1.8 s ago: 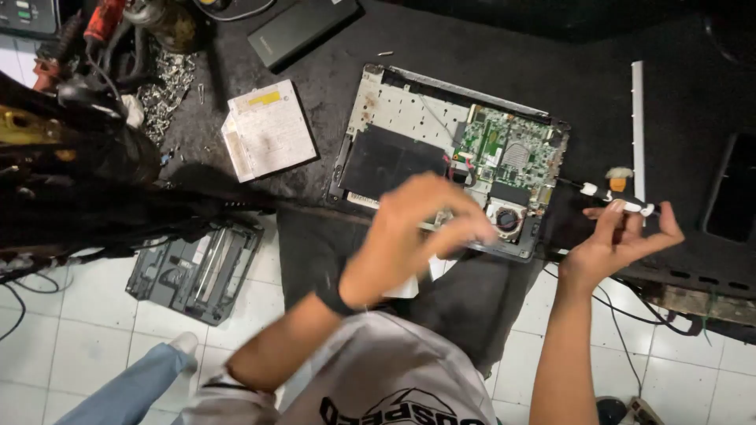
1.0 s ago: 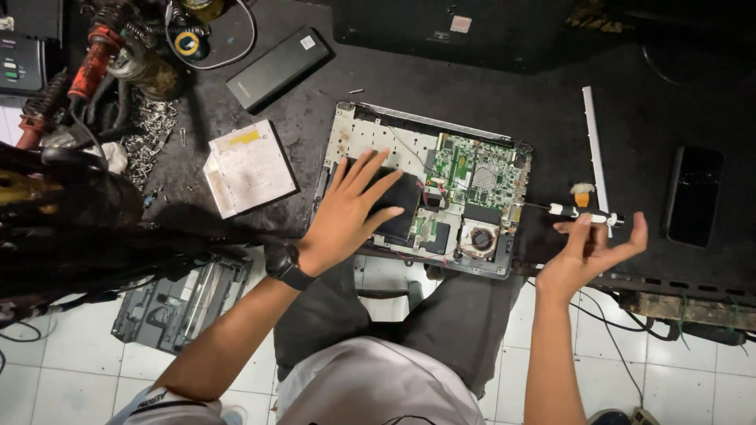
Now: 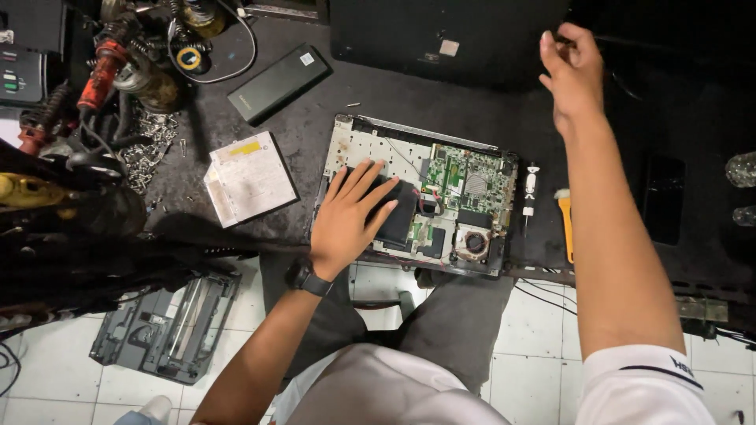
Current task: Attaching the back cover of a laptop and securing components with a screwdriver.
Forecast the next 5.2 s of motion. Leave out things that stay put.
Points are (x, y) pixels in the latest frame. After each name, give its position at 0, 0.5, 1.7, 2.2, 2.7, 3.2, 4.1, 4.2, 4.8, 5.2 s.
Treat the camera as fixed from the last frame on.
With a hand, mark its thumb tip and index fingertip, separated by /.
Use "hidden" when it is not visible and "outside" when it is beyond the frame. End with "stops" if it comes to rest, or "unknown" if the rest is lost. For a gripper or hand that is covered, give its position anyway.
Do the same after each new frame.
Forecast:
black laptop back cover: (442, 38) (515, 77) (444, 200) (441, 195) (441, 200) (427, 242) (419, 263) (410, 263) (411, 268) (427, 240)
laptop body: (416, 195) (416, 195) (416, 195) (416, 195) (422, 202) (413, 244) (406, 264) (400, 264) (403, 269) (417, 240)
left hand: (393, 204)/(398, 178) (395, 207)/(396, 182) (356, 209)/(321, 179) (357, 206)/(322, 176) (333, 245)/(313, 226) (306, 280)/(307, 284) (303, 303)/(283, 324) (297, 304)/(297, 284) (296, 275)/(316, 263) (314, 257)/(313, 244)
right hand: (545, 34)/(556, 27) (621, 92)/(655, 76) (500, 218)/(522, 209) (497, 210)/(521, 201) (498, 272)/(506, 272) (502, 301)/(491, 297) (525, 253)/(535, 284) (517, 250)/(511, 261) (514, 221)/(508, 220) (520, 275)/(502, 263)

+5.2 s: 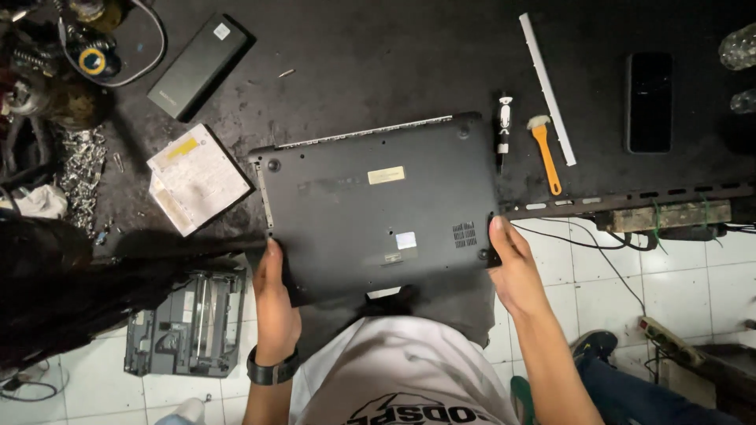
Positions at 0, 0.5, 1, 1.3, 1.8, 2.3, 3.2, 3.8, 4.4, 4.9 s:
black and white screwdriver: (503, 128) (503, 128) (503, 128) (503, 128) (503, 128) (509, 99) (512, 80) (507, 78) (506, 79) (514, 73)
black laptop back cover: (378, 208) (388, 194) (381, 188) (379, 179) (373, 174) stops
laptop body: (378, 208) (388, 194) (381, 188) (379, 179) (373, 174) stops
left hand: (270, 249)/(275, 233) (292, 222)/(301, 215) (275, 205)/(291, 200) (293, 235)/(261, 194) (340, 171)/(315, 128) (342, 157)/(318, 114) stops
right hand: (495, 220)/(478, 211) (397, 272)/(389, 269) (391, 250)/(368, 271) (385, 237)/(354, 265) (375, 274)/(377, 290) (506, 116)/(531, 77) (490, 86)/(550, 57) (484, 90)/(555, 56) (478, 95)/(550, 60) (483, 89)/(555, 57)

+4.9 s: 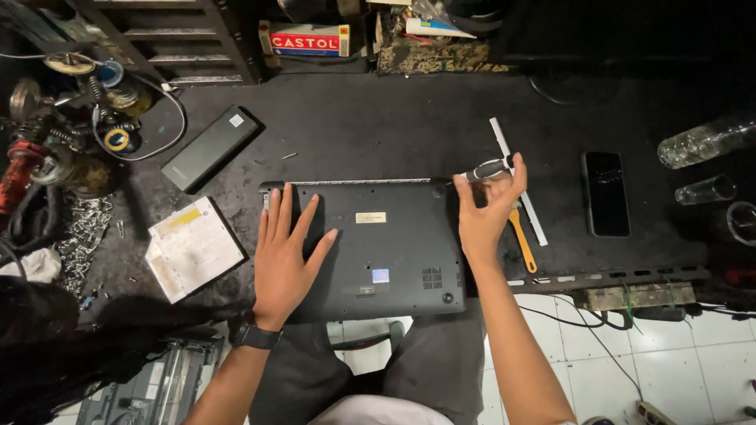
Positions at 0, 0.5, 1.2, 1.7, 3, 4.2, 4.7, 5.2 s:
black and white screwdriver: (484, 170) (483, 173) (512, 224) (493, 254) (488, 249) (509, 271) (488, 300) (482, 295)
right hand: (460, 178)/(519, 157) (462, 181)/(518, 159) (486, 228)/(555, 208) (468, 258)/(528, 240) (463, 256)/(515, 227) (494, 280)/(547, 257) (477, 304)/(515, 291) (460, 303)/(502, 282)

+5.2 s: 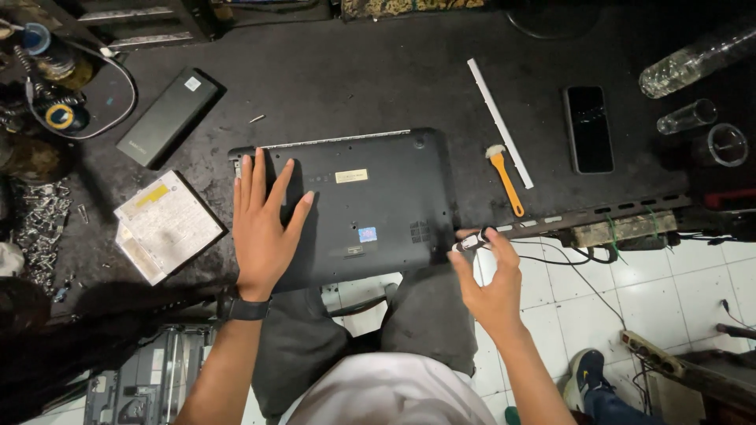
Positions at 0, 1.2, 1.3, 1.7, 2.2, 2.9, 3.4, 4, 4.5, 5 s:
black and white screwdriver: (470, 242) (430, 256) (428, 256) (417, 256) (420, 250) (417, 255) (381, 212) (369, 219) (362, 223) (362, 224)
right hand: (450, 253)/(490, 226) (419, 265)/(454, 244) (416, 264)/(444, 244) (403, 265)/(424, 249) (406, 260)/(426, 246) (408, 263)/(425, 249) (373, 223)/(403, 193) (353, 229)/(381, 208) (355, 230)/(367, 219) (349, 230)/(359, 229)

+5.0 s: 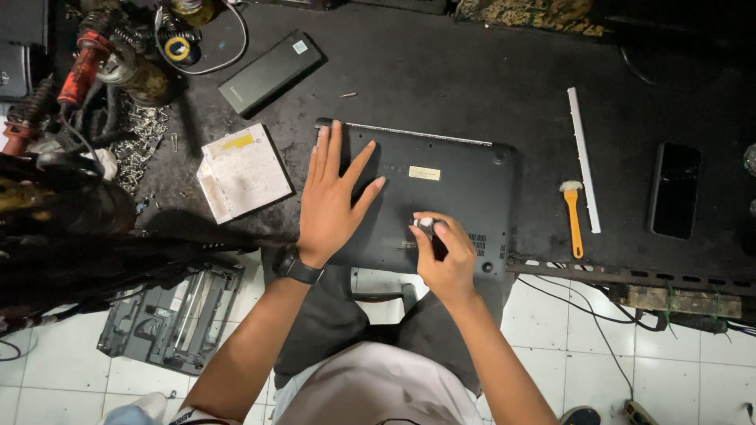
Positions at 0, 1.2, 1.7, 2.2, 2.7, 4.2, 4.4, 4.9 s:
black and white screwdriver: (425, 223) (454, 136) (366, 113) (361, 119) (346, 91) (320, 101) (342, 102) (368, 171)
left hand: (381, 179)/(372, 144) (383, 185)/(379, 149) (380, 183)/(370, 158) (377, 184)/(367, 159) (378, 182)/(366, 152) (376, 186)/(364, 154) (376, 186)/(367, 153) (317, 246)/(332, 155)
right hand: (411, 225)/(422, 227) (435, 137)/(479, 121) (358, 126)/(376, 89) (358, 133)/(366, 98) (336, 110)/(371, 54) (309, 121)/(321, 68) (327, 117)/(353, 76) (356, 183)/(394, 142)

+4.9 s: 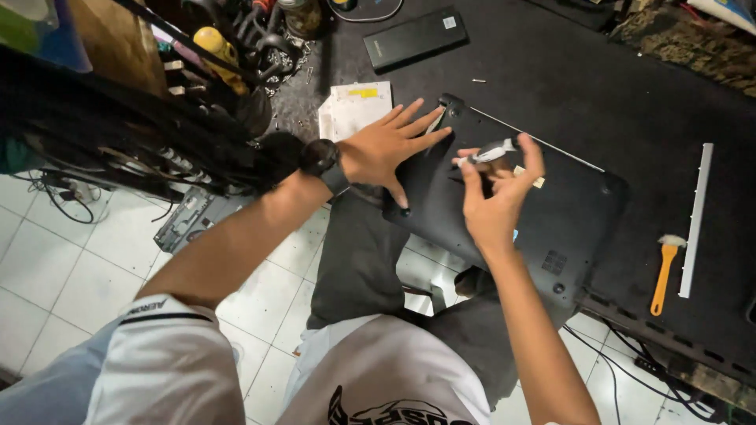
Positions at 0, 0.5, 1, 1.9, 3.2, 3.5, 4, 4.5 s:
black and white screwdriver: (487, 155) (435, 143) (420, 150) (416, 150) (398, 213) (391, 209) (392, 208) (498, 258)
left hand: (402, 211)/(448, 132) (398, 212)/(449, 125) (402, 210)/(452, 121) (403, 209)/(453, 121) (398, 196)/(454, 121) (393, 189)/(455, 120) (402, 162)/(458, 120) (392, 207)/(455, 119)
right hand: (468, 163)/(527, 135) (419, 153)/(450, 124) (418, 155)/(425, 141) (411, 157)/(419, 142) (397, 213)/(402, 214) (411, 220)/(392, 214) (404, 217)/(398, 207) (479, 257)/(521, 268)

